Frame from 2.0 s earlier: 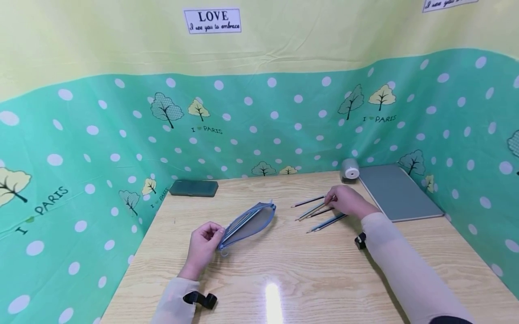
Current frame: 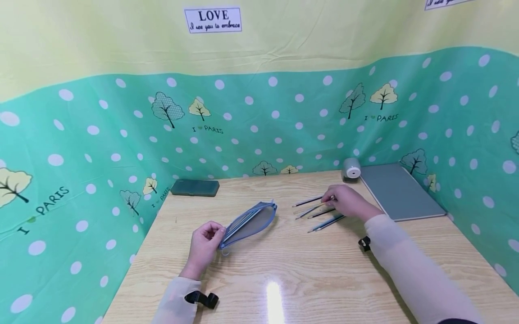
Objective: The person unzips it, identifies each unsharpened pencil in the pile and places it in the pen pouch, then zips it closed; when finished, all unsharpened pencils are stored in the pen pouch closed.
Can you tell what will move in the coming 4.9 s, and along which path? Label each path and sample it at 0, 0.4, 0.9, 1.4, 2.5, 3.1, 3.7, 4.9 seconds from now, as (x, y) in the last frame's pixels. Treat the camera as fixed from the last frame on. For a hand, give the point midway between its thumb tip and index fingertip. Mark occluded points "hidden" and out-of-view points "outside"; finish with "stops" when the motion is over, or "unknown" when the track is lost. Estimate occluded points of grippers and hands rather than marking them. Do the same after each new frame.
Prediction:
yellow unsharpened pencil: (318, 210) (298, 212) (279, 219) (263, 227) (248, 231) (244, 231) (243, 231) (246, 227)
right hand: (323, 205) (309, 206) (289, 212) (269, 219) (255, 227) (251, 225) (251, 224) (272, 209)

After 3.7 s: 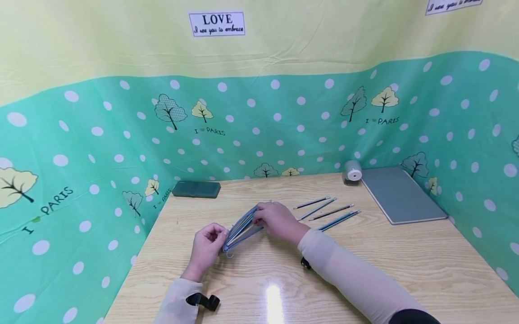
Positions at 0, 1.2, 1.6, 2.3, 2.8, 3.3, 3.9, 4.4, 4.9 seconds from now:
blue mesh zipper pen pouch: (244, 229) (250, 228) (250, 231) (248, 232) (250, 229) (252, 226) (248, 224) (256, 222) (261, 218)
left hand: (224, 234) (222, 234) (220, 234) (215, 231) (210, 232) (215, 236) (211, 232) (225, 239) (236, 242)
right hand: (253, 226) (273, 211) (273, 219) (274, 217) (276, 213) (277, 210) (277, 211) (279, 213) (280, 207)

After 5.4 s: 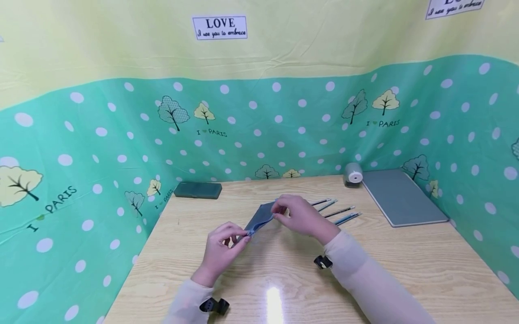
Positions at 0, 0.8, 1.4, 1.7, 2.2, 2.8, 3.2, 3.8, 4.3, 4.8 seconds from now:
blue mesh zipper pen pouch: (261, 218) (264, 216) (265, 216) (265, 216) (259, 219) (254, 226) (252, 225) stops
left hand: (246, 238) (249, 238) (249, 239) (249, 240) (246, 238) (233, 234) (220, 227) (212, 224) stops
right hand: (270, 218) (261, 238) (259, 243) (258, 236) (261, 230) (272, 219) (278, 213) (289, 207) (294, 209) (288, 215)

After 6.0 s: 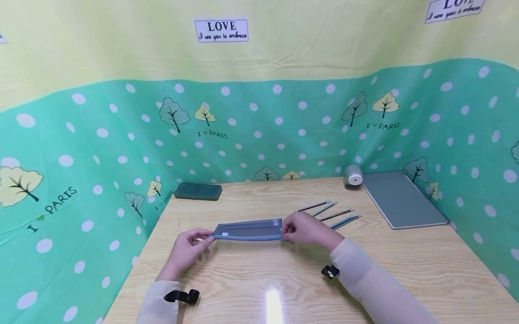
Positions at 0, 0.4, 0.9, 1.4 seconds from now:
left hand: (209, 239) (209, 248) (209, 255) (209, 256)
right hand: (282, 240) (282, 250) (282, 258) (282, 260)

